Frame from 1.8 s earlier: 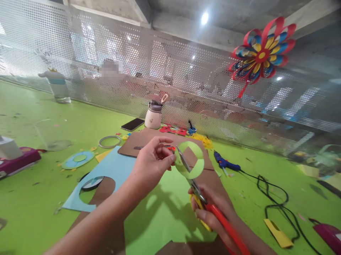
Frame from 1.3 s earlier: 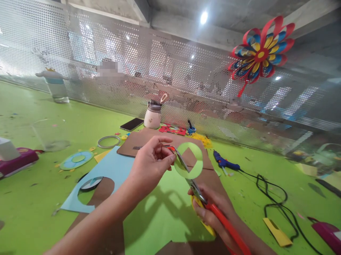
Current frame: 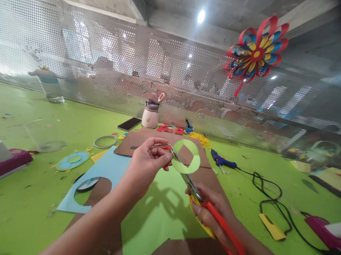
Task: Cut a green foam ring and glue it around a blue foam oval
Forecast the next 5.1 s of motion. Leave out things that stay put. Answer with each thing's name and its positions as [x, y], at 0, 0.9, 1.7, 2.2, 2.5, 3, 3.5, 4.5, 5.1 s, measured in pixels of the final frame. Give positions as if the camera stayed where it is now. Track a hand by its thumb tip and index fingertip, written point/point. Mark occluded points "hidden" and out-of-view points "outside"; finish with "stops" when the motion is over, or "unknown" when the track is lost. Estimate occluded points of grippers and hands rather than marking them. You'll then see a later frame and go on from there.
left hand: [176, 154]/[169, 145] [176, 155]/[168, 146] [177, 156]/[169, 147] [175, 154]/[169, 149] [175, 156]/[173, 160] [177, 157]/[175, 162] [178, 157]/[176, 162] [177, 157]/[175, 164] [177, 156]/[173, 162]

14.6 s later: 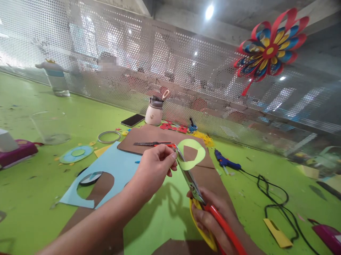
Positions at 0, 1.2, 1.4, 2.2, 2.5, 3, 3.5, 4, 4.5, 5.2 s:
light green foam ring: [190, 154] [189, 151] [187, 150] [187, 150] [187, 150] [186, 149] [185, 149] [185, 149] [187, 150] [184, 149]

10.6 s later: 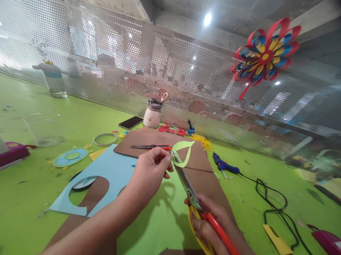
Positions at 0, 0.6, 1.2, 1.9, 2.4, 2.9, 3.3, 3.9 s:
right hand: [189, 219]/[185, 206] [190, 219]/[185, 206] [188, 214]/[185, 206] stops

